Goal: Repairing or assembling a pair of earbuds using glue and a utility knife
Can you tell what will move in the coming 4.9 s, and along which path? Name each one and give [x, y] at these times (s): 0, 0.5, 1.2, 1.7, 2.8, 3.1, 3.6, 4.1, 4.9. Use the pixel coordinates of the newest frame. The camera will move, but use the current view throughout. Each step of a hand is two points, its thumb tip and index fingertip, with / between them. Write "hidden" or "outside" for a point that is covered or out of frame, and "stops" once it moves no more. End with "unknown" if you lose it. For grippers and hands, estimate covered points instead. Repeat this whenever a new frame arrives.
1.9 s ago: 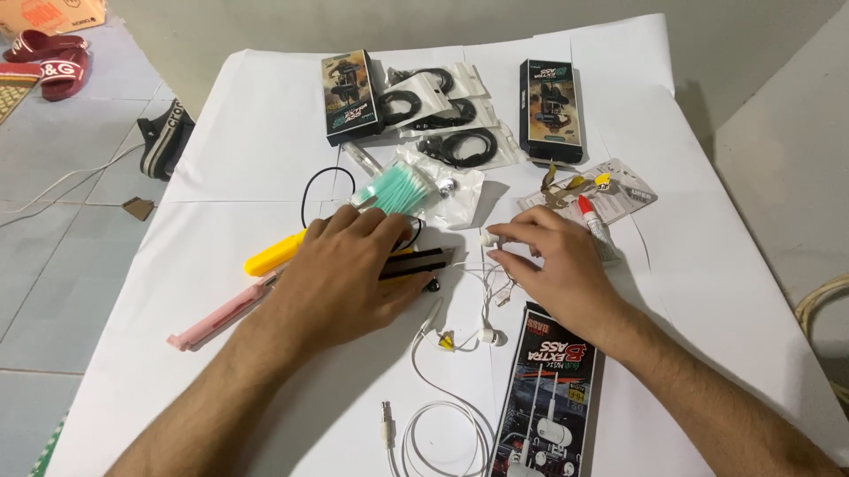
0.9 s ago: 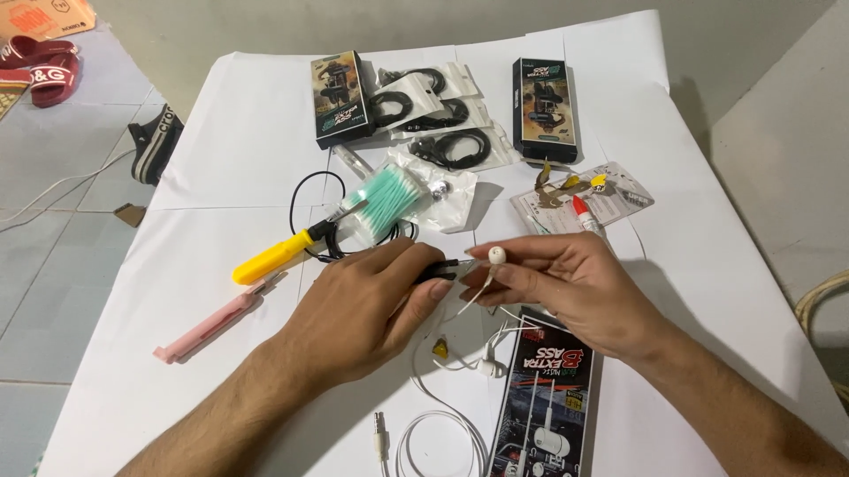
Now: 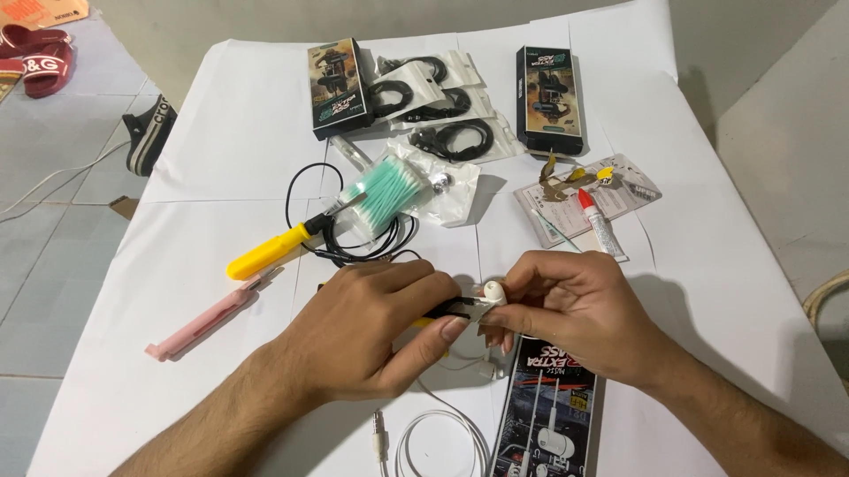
black and yellow utility knife: [427, 311] [423, 312] [420, 314] [419, 313] [398, 304] [399, 305] [397, 305] [399, 309] [400, 313]
white wired earbuds: [494, 293] [489, 292] [489, 291] [493, 295] [494, 302] [493, 299] [496, 298] [493, 304] [502, 315]
left hand: [454, 321]/[452, 311] [456, 318]/[461, 302] [456, 318]/[453, 306] [456, 319]/[448, 306] [467, 329]/[456, 302] [466, 326]/[453, 305] [469, 327]/[453, 308] [468, 332]/[459, 308] [464, 337]/[460, 319]
right hand: [499, 323]/[504, 313] [504, 325]/[478, 294] [503, 319]/[473, 290] [506, 319]/[472, 297] [508, 327]/[487, 295] [505, 327]/[487, 289] [510, 323]/[497, 282] [506, 336]/[478, 300] [511, 339]/[482, 342]

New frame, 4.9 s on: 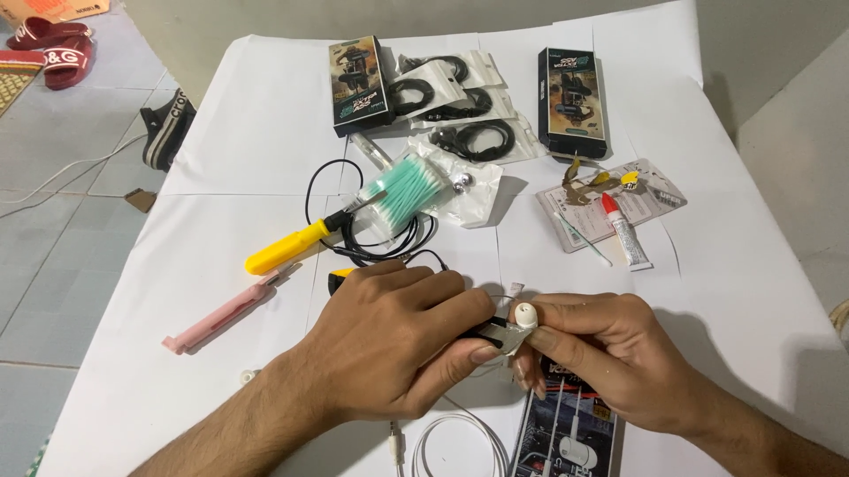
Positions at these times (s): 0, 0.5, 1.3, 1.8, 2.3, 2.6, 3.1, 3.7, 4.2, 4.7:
white wired earbuds: [525, 317] [526, 314] [521, 311] [522, 304] [517, 293] [521, 288] [520, 304] [524, 305] stops
left hand: [491, 338]/[483, 320] [491, 335]/[482, 313] [495, 337]/[474, 300] [504, 331]/[467, 305] [501, 319]/[465, 298] [490, 317]/[459, 291] [488, 328]/[473, 300] [491, 331]/[472, 299] [501, 332]/[466, 305] [506, 333]/[470, 306]
right hand: [534, 341]/[504, 344] [531, 342]/[500, 325] [531, 340]/[507, 301] [535, 335]/[518, 296] [532, 325]/[513, 287] [532, 318]/[500, 300] [531, 325]/[495, 315] [531, 327]/[500, 340] [533, 336]/[498, 314] [537, 339]/[512, 305]

